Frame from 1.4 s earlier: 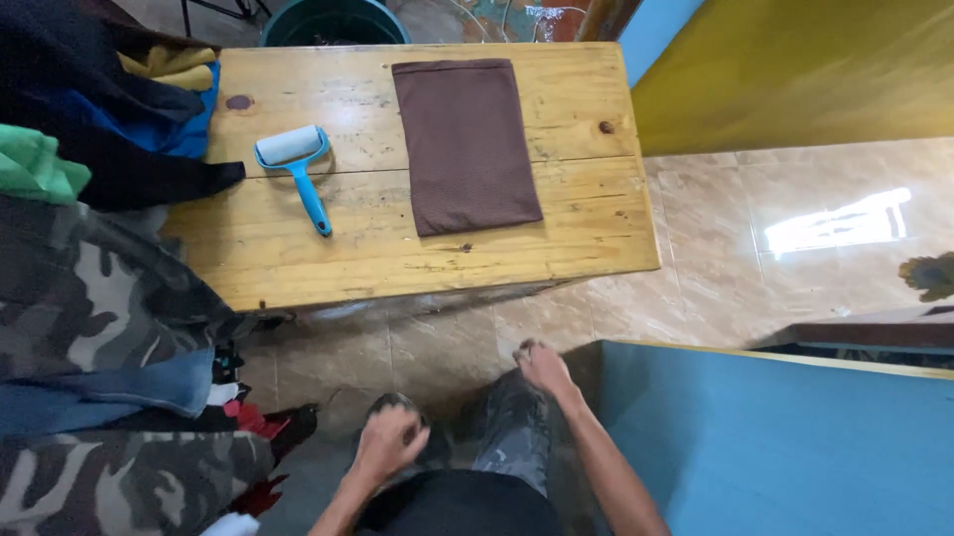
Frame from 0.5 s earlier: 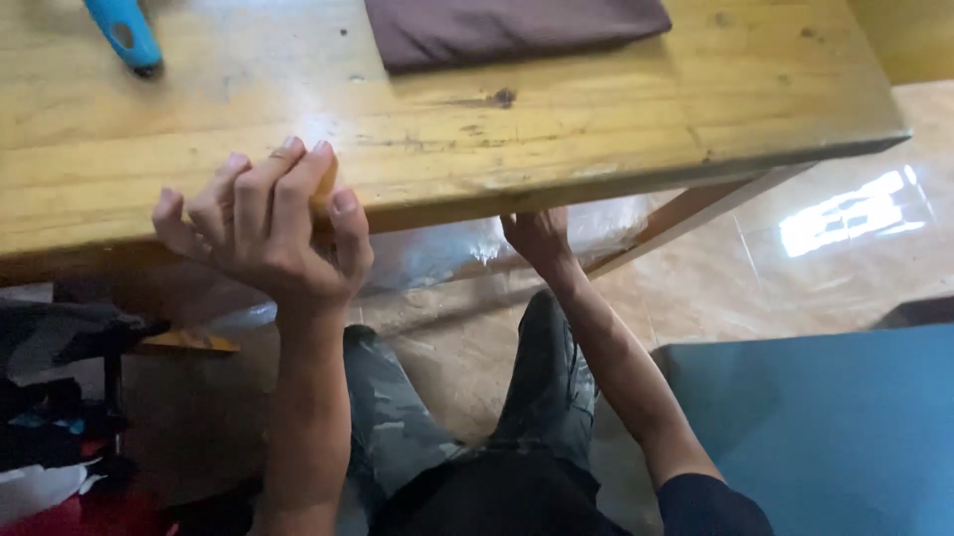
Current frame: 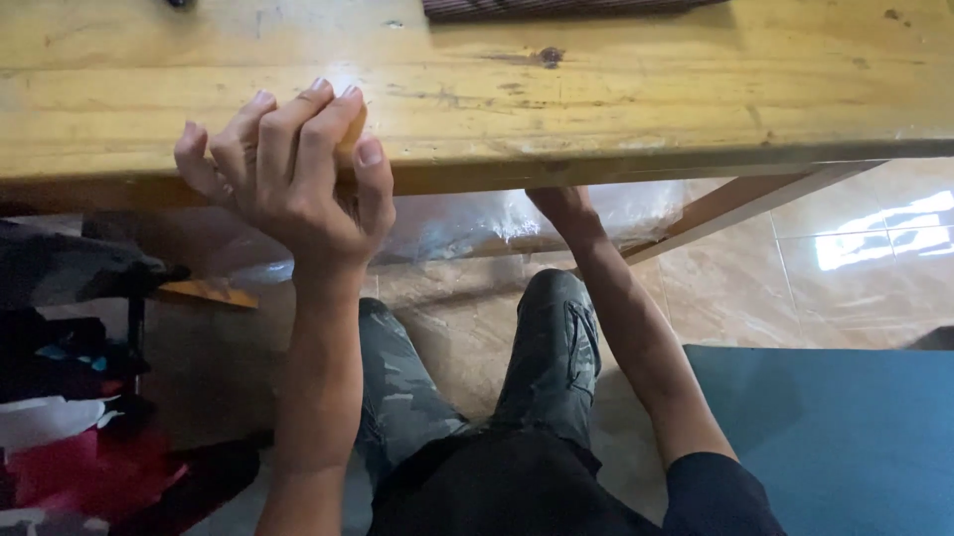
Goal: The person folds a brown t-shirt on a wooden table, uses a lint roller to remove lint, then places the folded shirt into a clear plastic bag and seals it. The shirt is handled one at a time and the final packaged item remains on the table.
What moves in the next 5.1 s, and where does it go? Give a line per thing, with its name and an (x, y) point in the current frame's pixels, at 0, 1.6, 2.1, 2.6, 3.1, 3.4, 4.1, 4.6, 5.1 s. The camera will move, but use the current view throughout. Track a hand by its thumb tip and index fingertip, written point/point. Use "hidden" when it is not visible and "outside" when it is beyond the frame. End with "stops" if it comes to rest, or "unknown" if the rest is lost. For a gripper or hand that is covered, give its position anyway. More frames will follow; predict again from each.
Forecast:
large clear plastic bag: hidden hidden outside (602, 28) outside outside outside (702, 34) (767, 312)
left hand: (361, 141)/(357, 106) (373, 130)/(355, 93) (359, 201)/(313, 115) (352, 120)/(358, 138) (403, 139)/(382, 137) (351, 99)/(341, 95) (367, 64)/(355, 88) (504, 158)/(496, 172) (595, 252)/(594, 262)

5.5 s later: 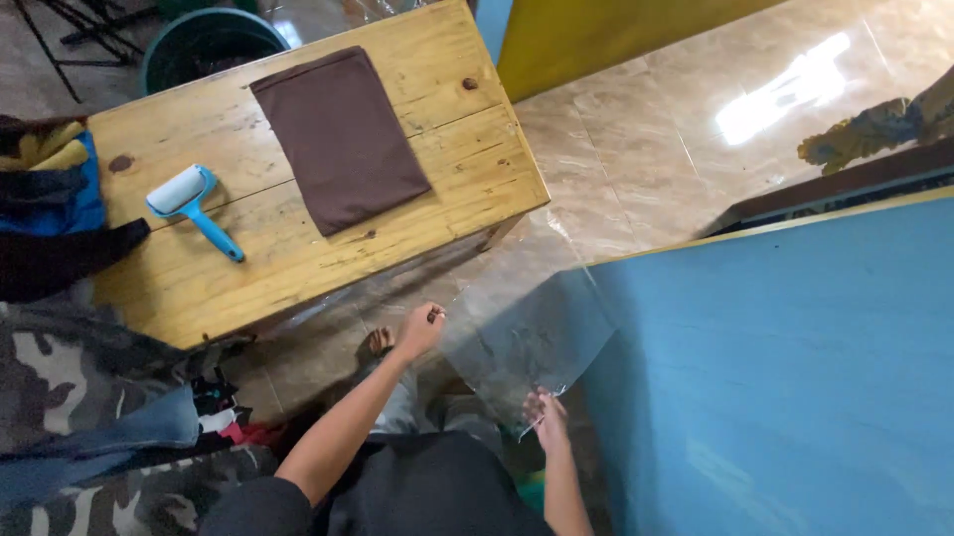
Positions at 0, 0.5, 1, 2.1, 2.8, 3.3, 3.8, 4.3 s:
large clear plastic bag: (529, 328) (474, 317) (396, 289) (391, 255) hidden hidden hidden hidden
small clear plastic bag: hidden hidden hidden hidden hidden hidden (305, 308) (302, 374)
left hand: (442, 314)/(446, 318) (394, 297)/(399, 297) (320, 302)/(322, 301) (315, 286)/(301, 281) (310, 275)/(297, 280) (311, 296)/(291, 280) (283, 314)/(278, 305) (272, 395)/(263, 390)
right hand: (541, 396)/(538, 387) (491, 371)/(495, 358) (446, 284)/(455, 253) (422, 207)/(432, 204) (399, 255)/(392, 233) (323, 285)/(317, 270) (313, 288)/(310, 270) (337, 353)/(325, 350)

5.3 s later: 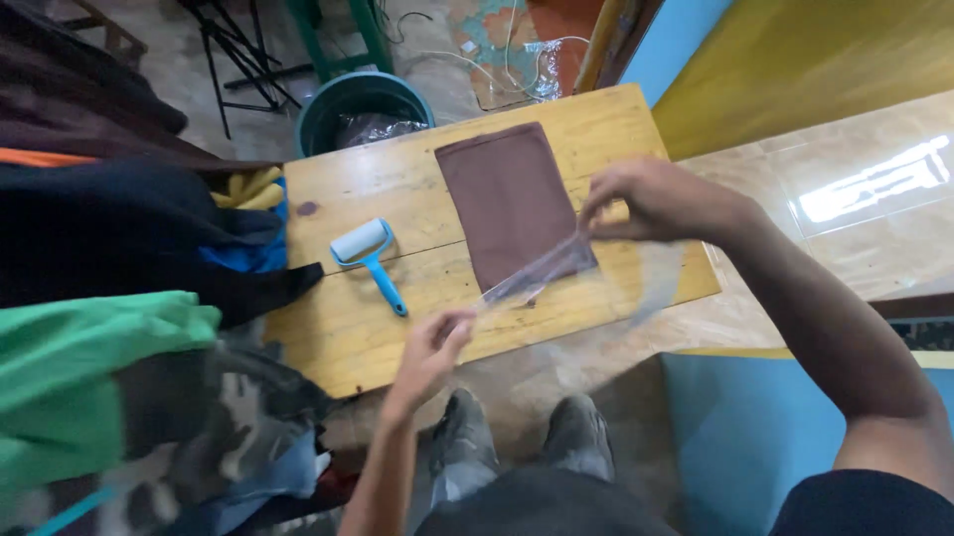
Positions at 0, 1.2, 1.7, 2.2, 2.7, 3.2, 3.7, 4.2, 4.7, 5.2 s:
brown t-shirt: (514, 208) (514, 208) (514, 208) (514, 208) (509, 206) (470, 249) (458, 261) (458, 259) (456, 264) (457, 231)
blue lint roller: (371, 261) (371, 261) (371, 261) (346, 257) (339, 254) stops
small clear plastic bag: (574, 290) (549, 201) (587, 178) (614, 186) (627, 201) (614, 194) (608, 207) stops
left hand: (468, 325)/(475, 311) (528, 229)/(534, 242) (459, 249)/(459, 237) (362, 281)/(340, 277) (497, 265)/(471, 256) (430, 302)/(405, 304) (428, 324)/(419, 337) (430, 304)/(419, 319) (428, 338)/(412, 336) (401, 271)/(402, 269)
right hand: (592, 236)/(583, 232) (569, 268)/(565, 267) (615, 214)/(619, 213) (616, 223)/(619, 219) (624, 270)/(622, 269) (630, 275)/(633, 260) (516, 300)/(528, 302) (502, 324)/(517, 321) (507, 330)/(525, 313) (514, 264)/(501, 246)

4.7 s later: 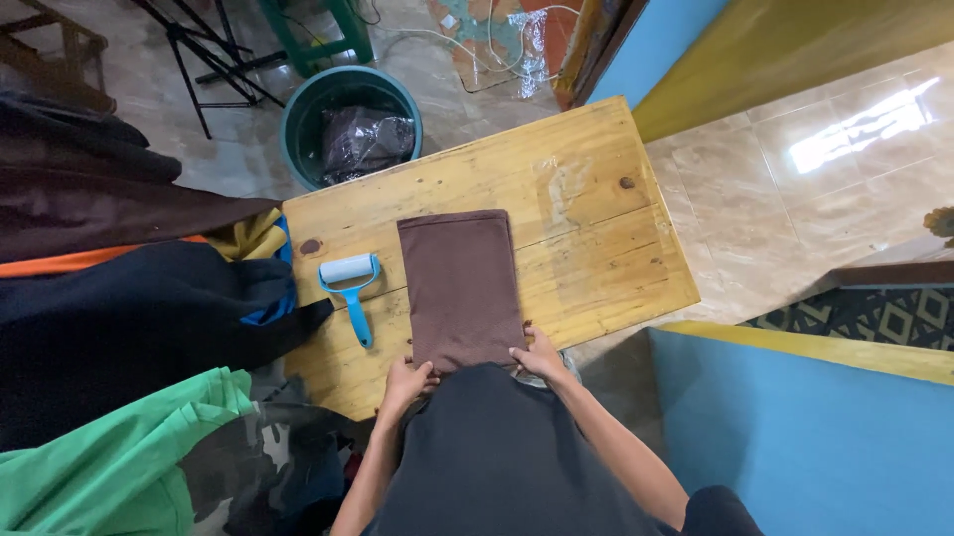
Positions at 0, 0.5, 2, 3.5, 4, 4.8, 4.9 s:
brown t-shirt: (462, 290) (462, 266) (461, 227) (459, 239) (463, 257) (475, 246) (473, 248)
blue lint roller: (352, 292) (352, 292) (352, 292) (352, 292) (352, 292) (358, 281) (384, 265)
left hand: (443, 366)/(427, 360) (414, 308)/(415, 305) (411, 211)/(404, 223) (421, 265)/(416, 271) (460, 314)/(445, 330) (383, 305)/(374, 311) (409, 292)/(398, 294)
right hand: (513, 351)/(527, 330) (518, 300)/(504, 281) (503, 193)/(511, 196) (506, 250)/(512, 246) (511, 248)/(532, 241) (462, 305)/(480, 314) (460, 302)/(475, 304)

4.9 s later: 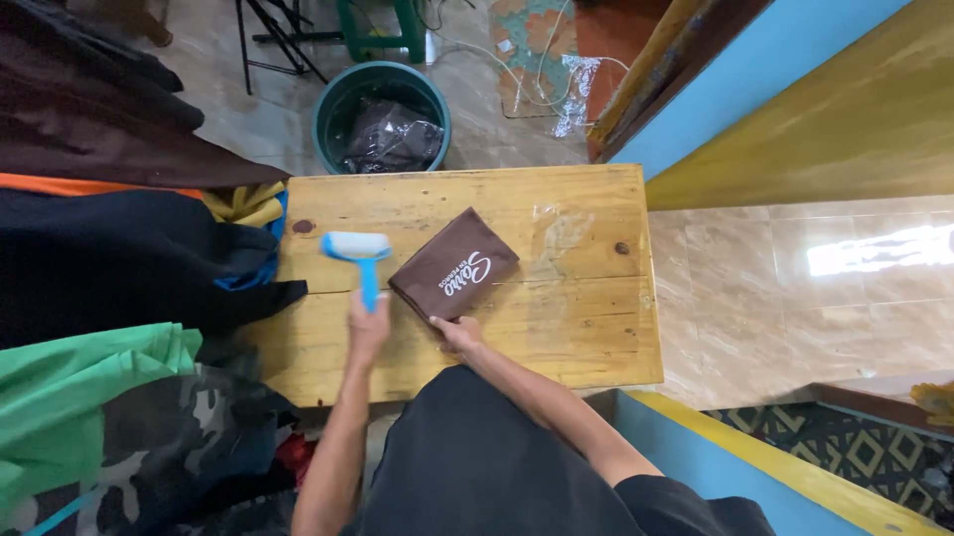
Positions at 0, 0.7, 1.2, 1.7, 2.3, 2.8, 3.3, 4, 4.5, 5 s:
brown t-shirt: (455, 270) (475, 288) (460, 286) (469, 289) (449, 281) (451, 313) (462, 318) (404, 301) stops
blue lint roller: (365, 262) (457, 213) (503, 237) (433, 350) (322, 334) (315, 342) stops
small clear plastic bag: (589, 274) (589, 274) (589, 274) (589, 274) (589, 274) (589, 274) (589, 274) (593, 289) (515, 262) (510, 264)
left hand: (382, 294)/(371, 293) (463, 224)/(471, 236) (503, 248)/(508, 265) (418, 370)/(408, 393) (341, 341)/(310, 337) (439, 300)/(438, 278) (445, 298)/(415, 247) (445, 277)/(433, 252) (477, 276)/(486, 280) (476, 302)/(463, 284)
right hand: (428, 318)/(444, 324) (472, 337)/(478, 342) (471, 334)/(473, 339) (510, 261)/(512, 266) (455, 250)/(455, 241) (492, 258)/(485, 261) (513, 270)/(504, 268) (549, 313)/(550, 306) (486, 352)/(500, 301) (480, 340)/(483, 310)

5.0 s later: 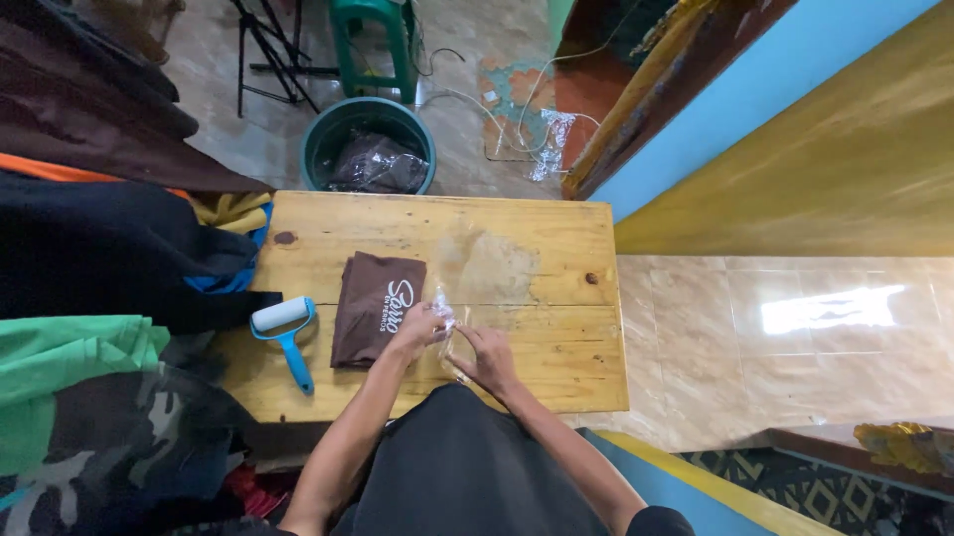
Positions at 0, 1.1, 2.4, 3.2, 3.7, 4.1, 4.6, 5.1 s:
brown t-shirt: (379, 310) (379, 311) (446, 333) (463, 320) (462, 326) (459, 328) (456, 333) (460, 346)
small clear plastic bag: (483, 286) (471, 268) (482, 245) (483, 250) (465, 259) (462, 251) (454, 252) (469, 295)
left hand: (448, 320)/(436, 303) (378, 292)/(339, 291) (445, 319)/(434, 309) (455, 299)/(453, 284) (448, 300)/(449, 295) (452, 327)/(437, 313) (441, 327)/(417, 313) (447, 378)/(427, 352)
right hand: (449, 356)/(454, 326) (486, 304)/(481, 297) (456, 295)/(456, 287) (474, 320)/(467, 313) (470, 327)/(462, 318) (495, 304)/(508, 300) (480, 312)/(494, 314) (474, 373)/(484, 355)

